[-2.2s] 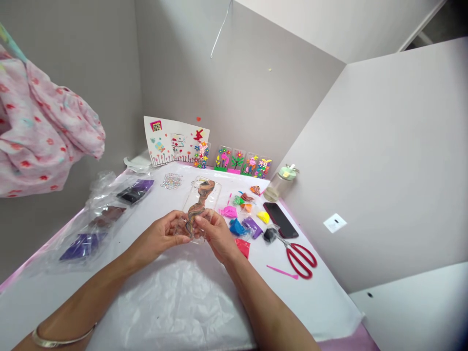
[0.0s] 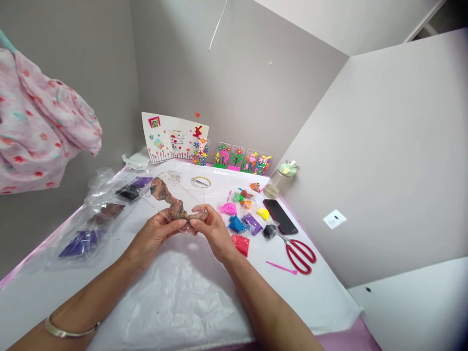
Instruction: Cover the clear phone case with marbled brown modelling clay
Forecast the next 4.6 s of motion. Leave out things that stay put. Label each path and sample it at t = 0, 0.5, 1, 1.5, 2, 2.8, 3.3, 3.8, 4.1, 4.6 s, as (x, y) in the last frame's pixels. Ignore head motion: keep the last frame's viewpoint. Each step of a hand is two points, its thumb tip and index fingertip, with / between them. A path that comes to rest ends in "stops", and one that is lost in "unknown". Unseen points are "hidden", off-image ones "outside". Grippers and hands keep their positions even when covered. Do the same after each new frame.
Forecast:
clear phone case with marbled brown clay: (173, 203) (170, 207) (173, 208) (167, 207) (159, 212) (165, 211) (169, 215) (166, 211) (176, 208) (176, 208)
left hand: (188, 219)/(187, 219) (189, 220)/(190, 220) (189, 221)/(189, 221) (187, 219)/(192, 216) (189, 220)/(193, 216) (192, 228)/(192, 229) (195, 231)/(194, 229) (192, 227)/(184, 229) (189, 219)/(193, 217) (188, 220)/(192, 222)
right hand: (189, 221)/(194, 211) (195, 217)/(196, 212) (192, 217)/(194, 208) (186, 225)/(190, 218) (193, 215)/(189, 224) (190, 218)/(194, 224) (189, 217)/(193, 223) (189, 218)/(192, 218) (198, 211)/(197, 215) (191, 217)/(191, 219)

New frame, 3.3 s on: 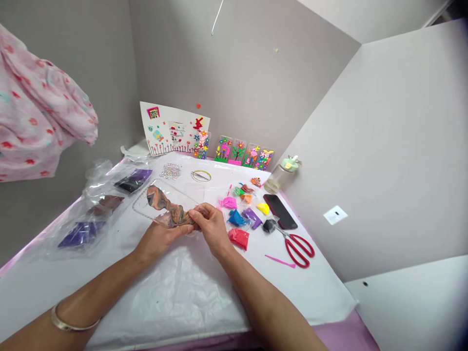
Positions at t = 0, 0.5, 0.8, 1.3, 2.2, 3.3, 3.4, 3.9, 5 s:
clear phone case with marbled brown clay: (168, 208) (166, 203) (176, 200) (176, 200) (183, 204) (184, 207) stops
left hand: (195, 224)/(194, 222) (192, 220)/(184, 222) (189, 212)/(193, 210) (188, 213)/(192, 215) (191, 220)/(197, 216) (194, 222)/(197, 219) (195, 223)/(197, 220) (192, 215)/(196, 213) (189, 214)/(190, 215)
right hand: (189, 210)/(193, 216) (189, 211)/(192, 211) (198, 204)/(197, 208) (191, 210)/(191, 212) (192, 210)/(197, 198) (188, 215)/(193, 197) (190, 214)/(193, 198) (196, 207)/(194, 198) (199, 206)/(194, 198)

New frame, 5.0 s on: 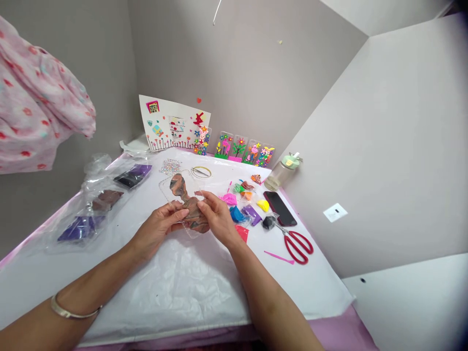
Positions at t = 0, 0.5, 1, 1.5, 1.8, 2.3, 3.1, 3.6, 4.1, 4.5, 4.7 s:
clear phone case with marbled brown clay: (186, 200) (176, 196) (174, 192) (172, 193) (167, 191) (169, 191) (174, 194) (178, 194) (172, 191) stops
left hand: (189, 210)/(190, 211) (191, 214)/(191, 204) (189, 207)/(192, 203) (188, 209)/(193, 202) (182, 201)/(188, 194) (191, 211)/(194, 203) (193, 218)/(194, 209) (196, 219)/(196, 206) (191, 214)/(194, 201) stops
right hand: (199, 201)/(194, 194) (188, 209)/(191, 202) (186, 212)/(189, 195) (191, 207)/(189, 197) (186, 213)/(192, 190) (199, 199)/(194, 195) (186, 211)/(189, 201) (197, 202)/(194, 201) (193, 206)/(192, 196) (200, 199)/(193, 197) (195, 202)/(192, 197)

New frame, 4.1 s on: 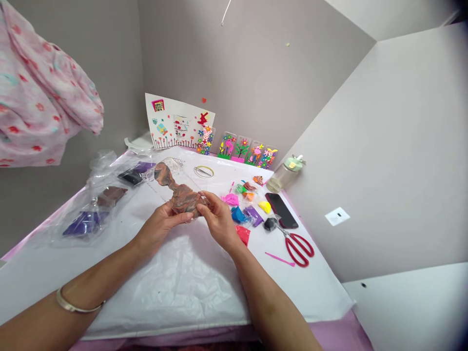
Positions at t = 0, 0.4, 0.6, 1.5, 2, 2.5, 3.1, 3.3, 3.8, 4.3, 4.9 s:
left hand: (195, 212)/(198, 200) (195, 213)/(198, 202) (195, 213)/(197, 200) (195, 209)/(199, 203) (195, 211)/(198, 200) (198, 213)/(200, 201) (199, 216)/(201, 204) (199, 217)/(201, 206) (200, 218)/(203, 205) (198, 218)/(200, 206) (200, 221)/(202, 210)
right hand: (197, 205)/(196, 195) (205, 198)/(197, 196) (199, 201)/(196, 196) (203, 199)/(199, 194) (190, 213)/(197, 190) (197, 204)/(199, 197) (199, 202)/(196, 198) (192, 207)/(197, 208) (199, 202)/(201, 213) (202, 200)/(198, 209) (190, 211)/(195, 206)

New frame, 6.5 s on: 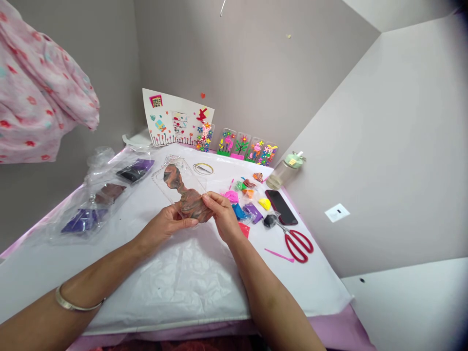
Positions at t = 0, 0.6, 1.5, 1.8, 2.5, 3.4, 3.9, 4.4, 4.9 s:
clear phone case with marbled brown clay: (184, 192) (185, 198) (190, 195) (190, 195) (192, 197) stops
left hand: (201, 219)/(203, 206) (196, 211)/(198, 202) (193, 208)/(192, 204) (193, 208)/(191, 206) (194, 209)/(192, 206) (197, 213)/(193, 211) (197, 212)/(194, 209) stops
right hand: (203, 196)/(201, 206) (191, 205)/(198, 207) (198, 201)/(202, 207) (201, 198)/(204, 208) (194, 209)/(199, 204) (202, 198)/(205, 209) (195, 201)/(200, 204) (206, 193)/(207, 209) (211, 190)/(202, 203)

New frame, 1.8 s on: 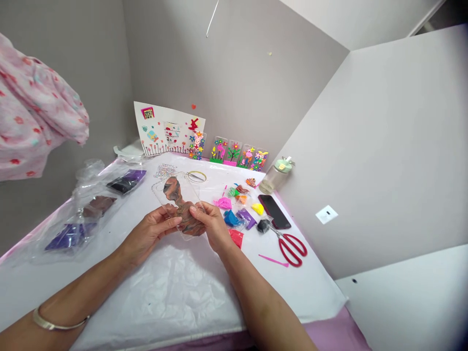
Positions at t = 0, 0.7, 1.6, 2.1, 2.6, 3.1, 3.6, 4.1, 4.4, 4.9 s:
clear phone case with marbled brown clay: (181, 204) (183, 207) (187, 210) (186, 209) (188, 210) (185, 207) (181, 204) (178, 201) (176, 199) (173, 198)
left hand: (184, 217)/(182, 215) (185, 218)/(184, 215) (188, 222)/(185, 221) (189, 221)/(186, 219) (189, 223)/(186, 219) (187, 220)/(185, 217) (185, 215)/(184, 212) (180, 212)/(178, 210) (179, 212)/(178, 209) (176, 209)/(174, 208)
right hand: (192, 207)/(195, 216) (185, 219)/(191, 213) (193, 207)/(197, 217) (186, 211)/(192, 213) (198, 201)/(199, 217) (202, 199)/(194, 212) (203, 197)/(191, 210) stops

